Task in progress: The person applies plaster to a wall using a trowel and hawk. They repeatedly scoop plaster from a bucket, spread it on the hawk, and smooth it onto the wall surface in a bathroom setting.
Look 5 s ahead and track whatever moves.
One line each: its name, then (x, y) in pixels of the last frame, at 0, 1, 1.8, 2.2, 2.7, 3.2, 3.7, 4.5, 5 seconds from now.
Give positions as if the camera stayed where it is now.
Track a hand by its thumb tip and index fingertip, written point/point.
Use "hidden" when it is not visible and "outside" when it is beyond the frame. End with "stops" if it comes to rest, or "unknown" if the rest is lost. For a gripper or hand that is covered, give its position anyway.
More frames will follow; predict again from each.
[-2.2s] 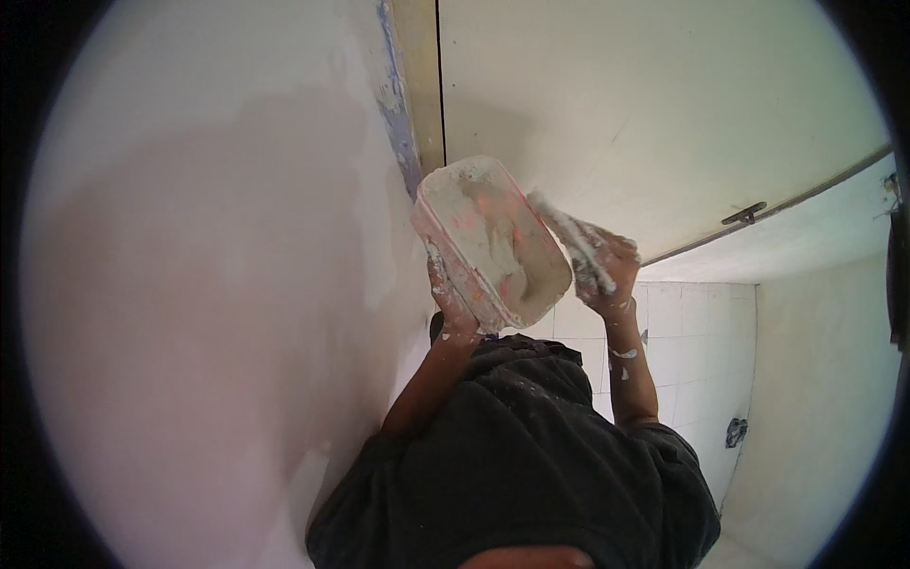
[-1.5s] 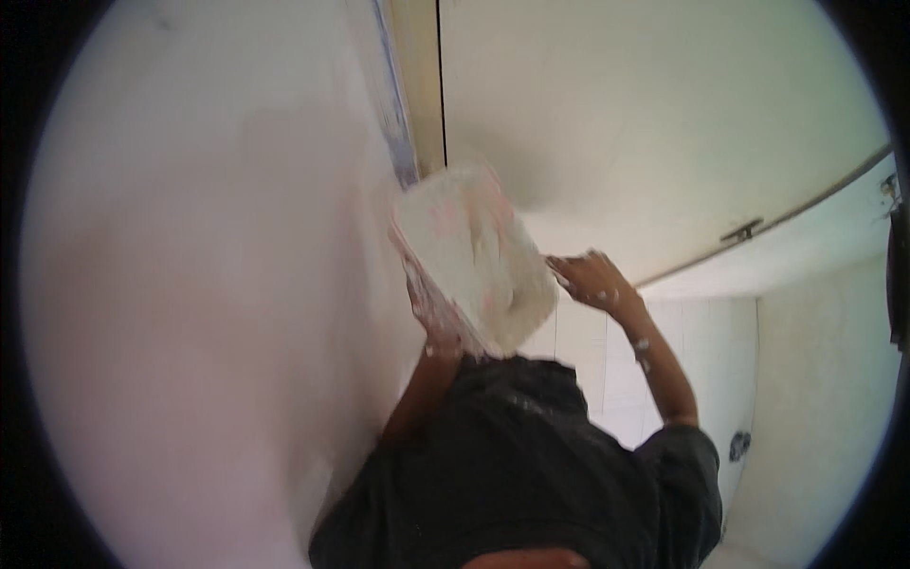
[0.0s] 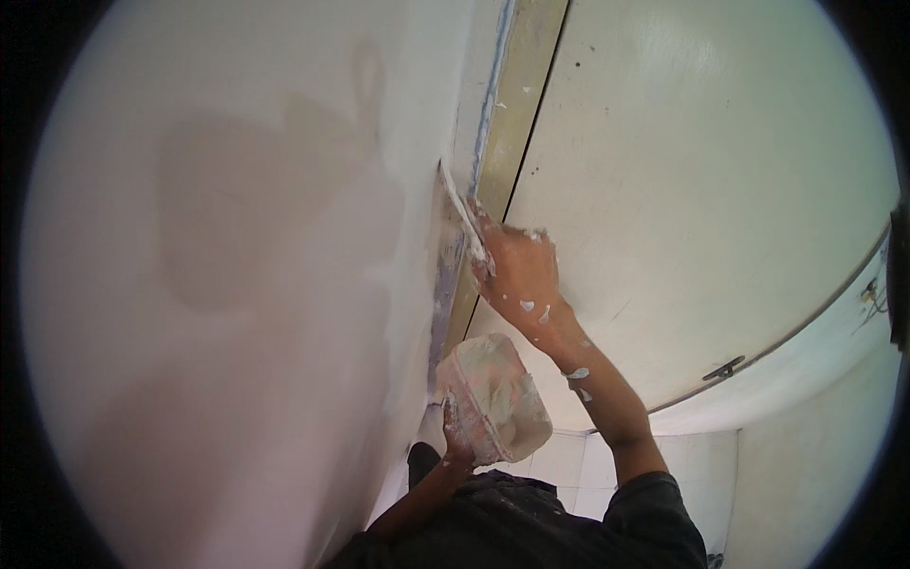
pink plastic plaster tub: hidden (493, 403) hidden hidden (464, 423) (470, 433) (473, 444) (446, 498) (438, 505)
red plaster-covered scraper: (454, 199) (556, 385) (475, 426) (483, 430) (482, 439) (497, 363) (394, 345) (457, 276) (414, 350)
right hand: (486, 259)/(480, 214) (567, 427)/(572, 407) (509, 462)/(505, 432) (498, 459)/(505, 422) (509, 448)/(513, 423) (518, 373)/(513, 358) (388, 400)/(388, 363) (442, 317)/(447, 302) (429, 356)/(429, 349)

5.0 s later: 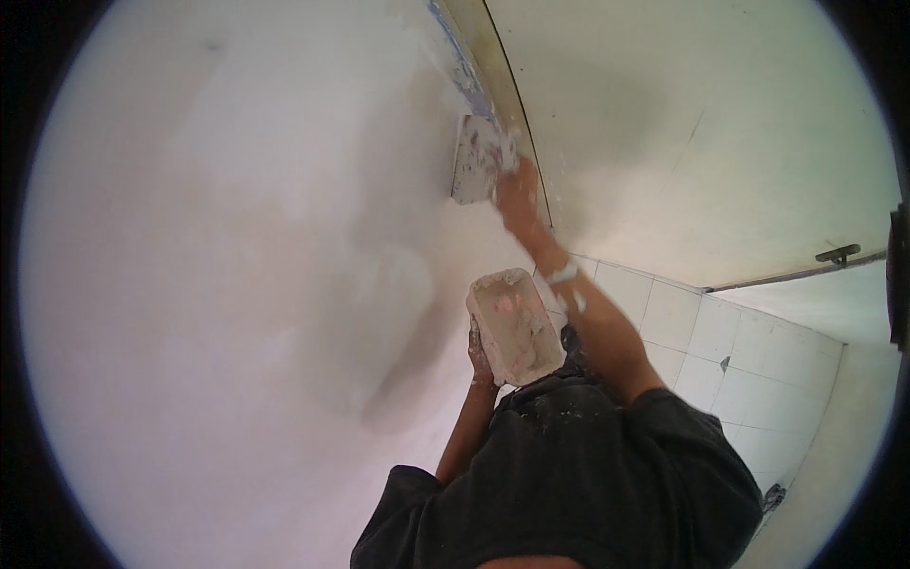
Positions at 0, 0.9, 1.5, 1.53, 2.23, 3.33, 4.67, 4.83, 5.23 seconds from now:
pink plastic plaster tub: (516, 326) (525, 295) (498, 312) (500, 315) (535, 298) (619, 380) hidden hidden hidden
red plaster-covered scraper: (479, 159) (481, 143) (401, 172) (395, 206) (618, 306) (624, 390) outside outside hidden
left hand: (472, 323)/(489, 307) (487, 285)/(507, 268) (463, 317)/(474, 300) (463, 317)/(473, 299) (490, 309)/(512, 277) (578, 363)/(610, 340) unknown
right hand: (492, 164)/(497, 158) (483, 172)/(492, 148) (412, 219)/(406, 195) (420, 242)/(411, 220) (619, 314)/(625, 297) (617, 418)/(642, 385) outside outside outside

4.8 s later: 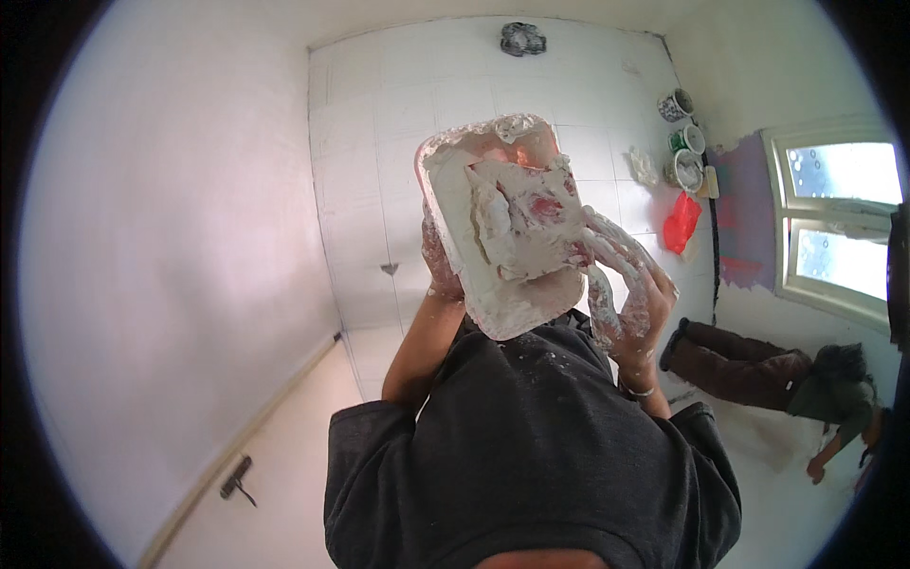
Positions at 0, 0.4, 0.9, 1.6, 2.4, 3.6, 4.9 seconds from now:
pink plastic plaster tub: hidden hidden hidden hidden (599, 43) (606, 80) (605, 59)
red plaster-covered scraper: (529, 216) hidden hidden hidden (606, 50) (612, 85) (616, 68)
small clear plastic cup: hidden hidden hidden hidden hidden (654, 94) (630, 117)
right hand: (591, 273)/(597, 231) (663, 103)/(667, 85) (661, 150)/(658, 147) (665, 132)/(664, 128) (638, 115)/(642, 115) (649, 99)/(653, 95) (628, 122)/(631, 119)

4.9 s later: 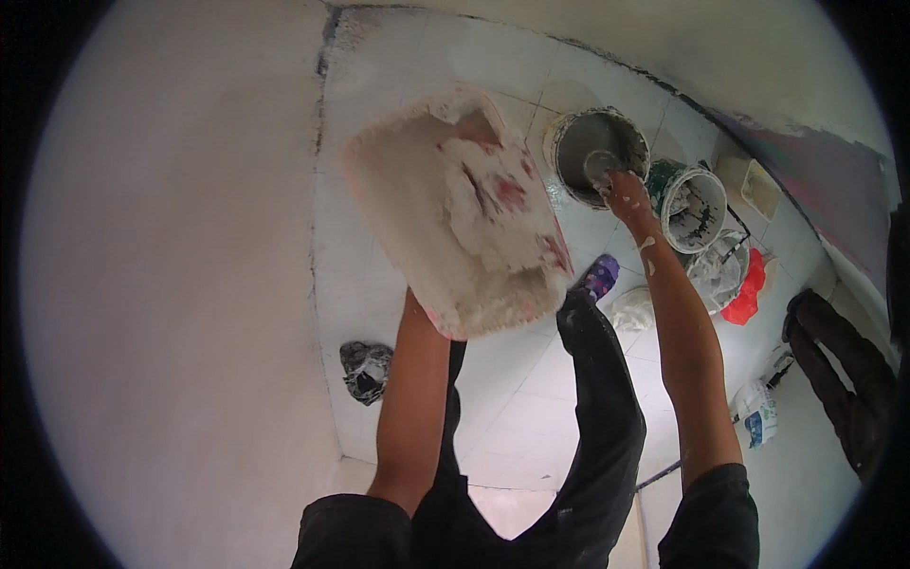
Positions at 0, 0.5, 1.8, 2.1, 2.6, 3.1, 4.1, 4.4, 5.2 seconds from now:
pink plastic plaster tub: (458, 213) (461, 546) hidden hidden hidden outside outside outside outside
red plaster-covered scraper: (500, 206) (528, 548) hidden hidden hidden hidden outside outside outside
left hand: (422, 179)/(461, 160) (295, 523)/(369, 445) unknown

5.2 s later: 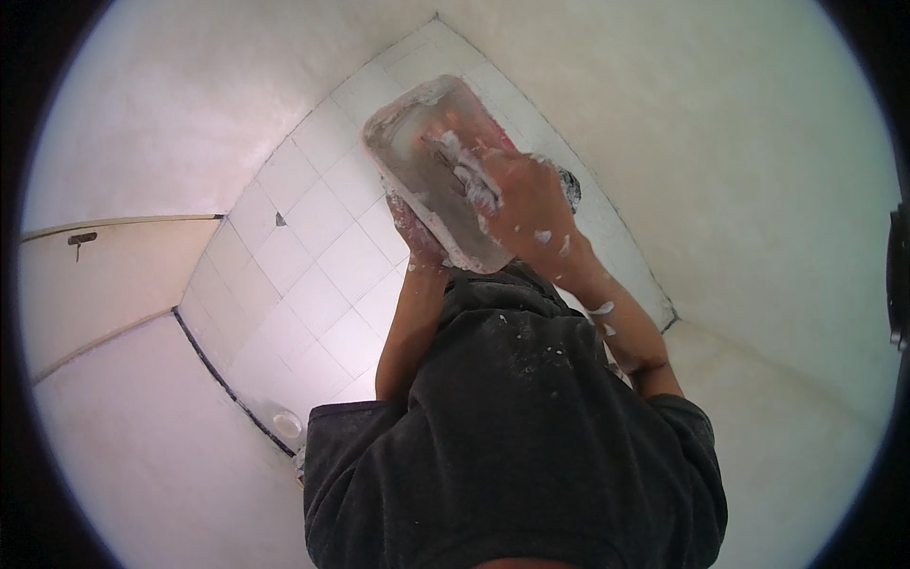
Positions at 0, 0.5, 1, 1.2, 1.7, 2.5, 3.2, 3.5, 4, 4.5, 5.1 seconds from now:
pink plastic plaster tub: (444, 172) (487, 118) (497, 95) (488, 105) (481, 97) (469, 95) (453, 105) (447, 111) (442, 114) (451, 111) (461, 109)
red plaster-covered scraper: (459, 164) (545, 77) (542, 68) (527, 74) (517, 87) (496, 64) (480, 69) (465, 80) (464, 83) (467, 90) (465, 98)
left hand: (389, 190)/(410, 155) (448, 134)/(460, 113) (474, 109)/(481, 91) (465, 117)/(469, 99) (459, 114)/(459, 99) (455, 108)/(446, 100) (439, 123)/(437, 104) (429, 131)/(423, 111) (425, 137)/(420, 120) (429, 132)/(423, 118) (434, 125)/(435, 107)
right hand: (485, 195)/(479, 157) (556, 96)/(540, 66) (556, 85)/(541, 53) (540, 86)/(525, 60) (528, 95)/(519, 75) (506, 70)/(494, 53) (491, 74)/(480, 64) (483, 84)/(468, 75) (475, 91)/(457, 74) (480, 95)/(470, 87) (480, 106)/(470, 86)

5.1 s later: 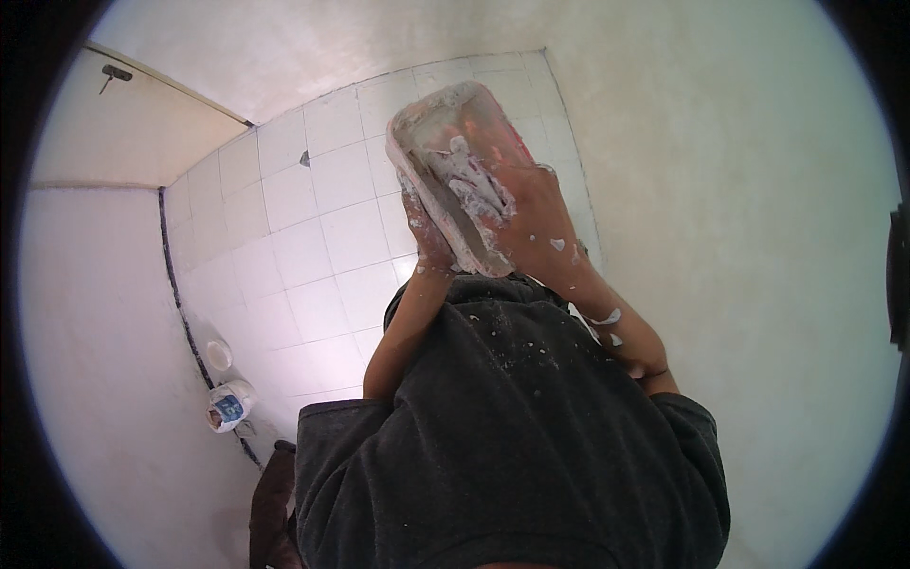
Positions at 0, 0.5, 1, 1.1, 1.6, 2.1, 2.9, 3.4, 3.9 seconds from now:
pink plastic plaster tub: (462, 175) (503, 164) (559, 136) (570, 135) (545, 82) (532, 61) (511, 93) (513, 90) (513, 83)
red plaster-covered scraper: (462, 178) (536, 187) (643, 140) (629, 142) (598, 78) (581, 54) (545, 81) (521, 69) (515, 69)
left hand: (406, 183)/(427, 153) (458, 178)/(459, 153) (523, 137)/(536, 122) (531, 130)/(545, 115) (516, 81)/(504, 67) (491, 50)/(501, 44) (472, 84)/(480, 73) (471, 82)/(485, 75) (466, 74)/(491, 70)
right hand: (479, 204)/(482, 161) (553, 208)/(548, 166) (647, 154)/(642, 129) (643, 154)/(637, 130) (598, 86)/(600, 70) (585, 66)/(588, 47) (544, 95)/(557, 83) (529, 78)/(530, 63) (522, 86)/(528, 67)

